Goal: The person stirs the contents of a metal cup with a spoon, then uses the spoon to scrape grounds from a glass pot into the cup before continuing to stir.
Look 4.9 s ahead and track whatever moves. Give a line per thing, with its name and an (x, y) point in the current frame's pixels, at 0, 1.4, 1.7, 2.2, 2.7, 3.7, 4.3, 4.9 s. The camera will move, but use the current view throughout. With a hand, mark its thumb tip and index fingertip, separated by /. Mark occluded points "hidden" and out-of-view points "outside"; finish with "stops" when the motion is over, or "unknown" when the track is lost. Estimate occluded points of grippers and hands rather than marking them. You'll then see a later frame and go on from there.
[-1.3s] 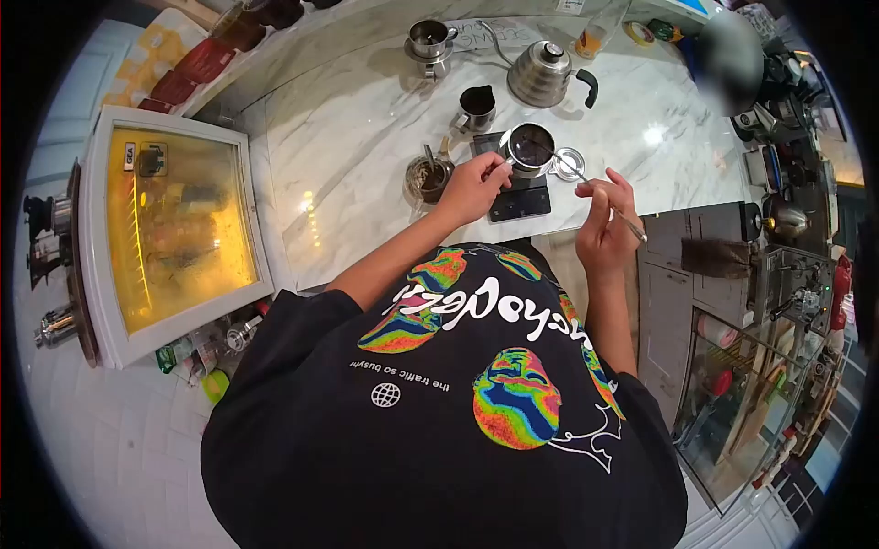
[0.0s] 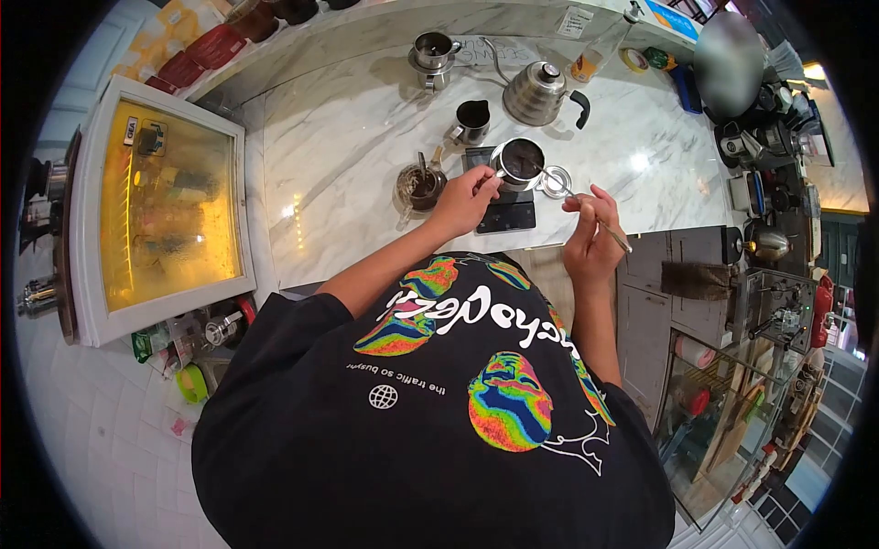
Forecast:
long metal bar spoon: (574, 199) (577, 183) (586, 184) (582, 183) (589, 173) (593, 170) (596, 179) (594, 178)
right hand: (584, 200)/(579, 202) (583, 180)/(580, 184) (592, 182)/(589, 185) (584, 180)/(583, 184) (593, 171)/(590, 171) (598, 169)/(599, 166) (607, 179)/(603, 180) (602, 176)/(600, 176)

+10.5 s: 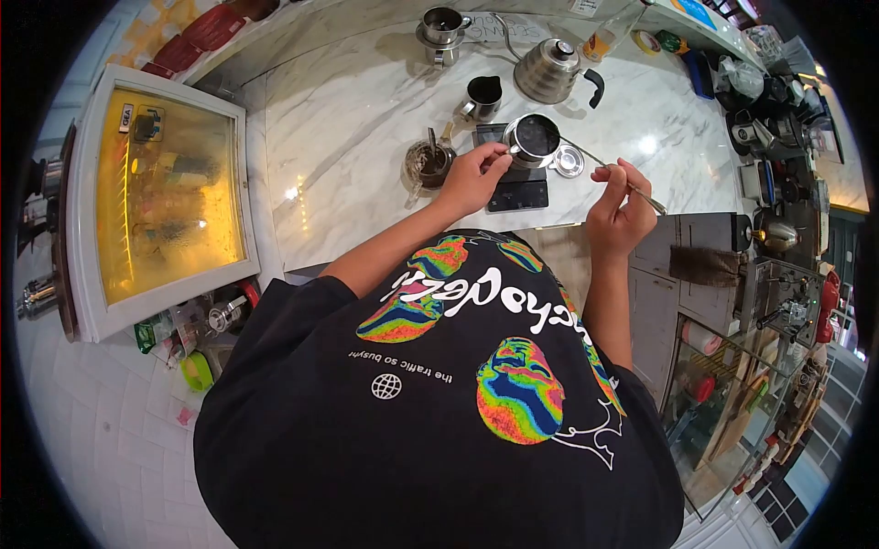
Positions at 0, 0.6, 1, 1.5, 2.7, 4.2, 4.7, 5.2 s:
long metal bar spoon: (606, 166) (596, 167) (597, 171) (593, 168) (600, 171) (604, 172) (615, 162) (625, 148)
right hand: (612, 167)/(609, 170) (600, 166)/(597, 169) (603, 170)/(600, 173) (600, 168)/(595, 170) (608, 174)/(602, 176) (610, 175)/(608, 174) (627, 166)/(622, 165) (627, 151)/(630, 153)

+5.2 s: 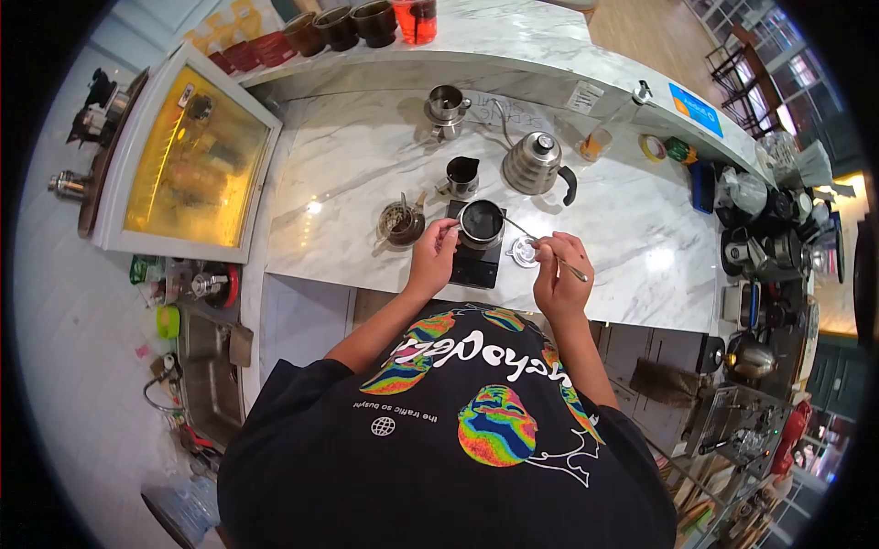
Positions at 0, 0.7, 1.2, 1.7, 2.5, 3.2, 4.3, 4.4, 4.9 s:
long metal bar spoon: (537, 242) (542, 230) (541, 224) stops
right hand: (539, 245)/(541, 246) (541, 230)/(543, 233) (551, 223)/(548, 228) stops

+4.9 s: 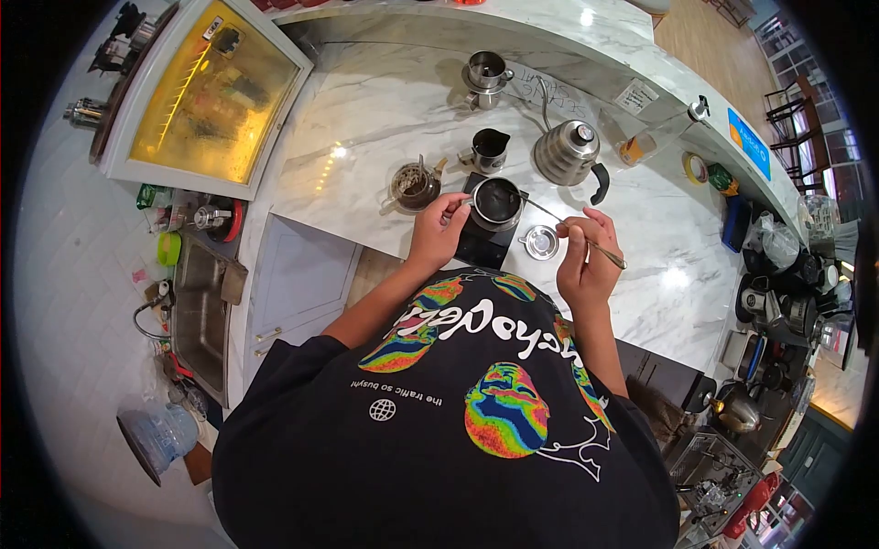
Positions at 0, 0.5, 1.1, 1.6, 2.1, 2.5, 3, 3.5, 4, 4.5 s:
long metal bar spoon: (566, 224) (563, 232) (572, 230) (582, 222) (583, 227) (584, 225) (591, 229) (583, 228) stops
right hand: (569, 224)/(567, 228) (564, 232)/(564, 236) (572, 229)/(571, 232) (593, 223)/(586, 222) (598, 229)/(590, 224) (602, 228)/(592, 222) (613, 232)/(601, 225) (599, 232)/(588, 225) (591, 230)/(581, 224) (590, 229)/(578, 228)

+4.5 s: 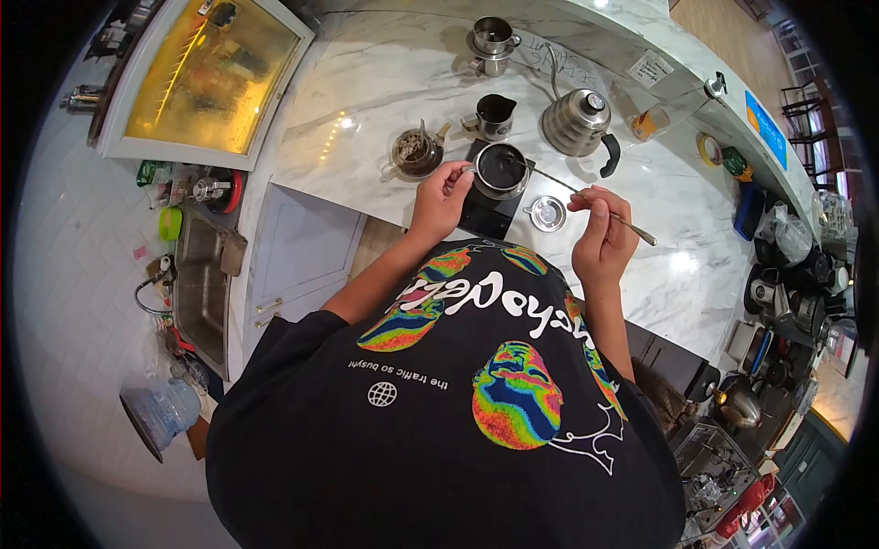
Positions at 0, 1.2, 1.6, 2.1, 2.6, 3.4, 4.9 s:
long metal bar spoon: (586, 198) (583, 198) (583, 196) (581, 188) (584, 186) (585, 184) (589, 122)
left hand: (470, 176)/(470, 168) (469, 176)/(470, 167) (465, 177)/(466, 167) (465, 177)/(465, 167) (464, 175)/(466, 167) (467, 174)/(467, 165) (408, 199)/(399, 185)
right hand: (598, 198)/(585, 196) (593, 200)/(583, 196) (593, 198)/(582, 195) (593, 192)/(582, 189) (600, 188)/(590, 184) (603, 187)/(590, 183) (635, 126)/(617, 127)

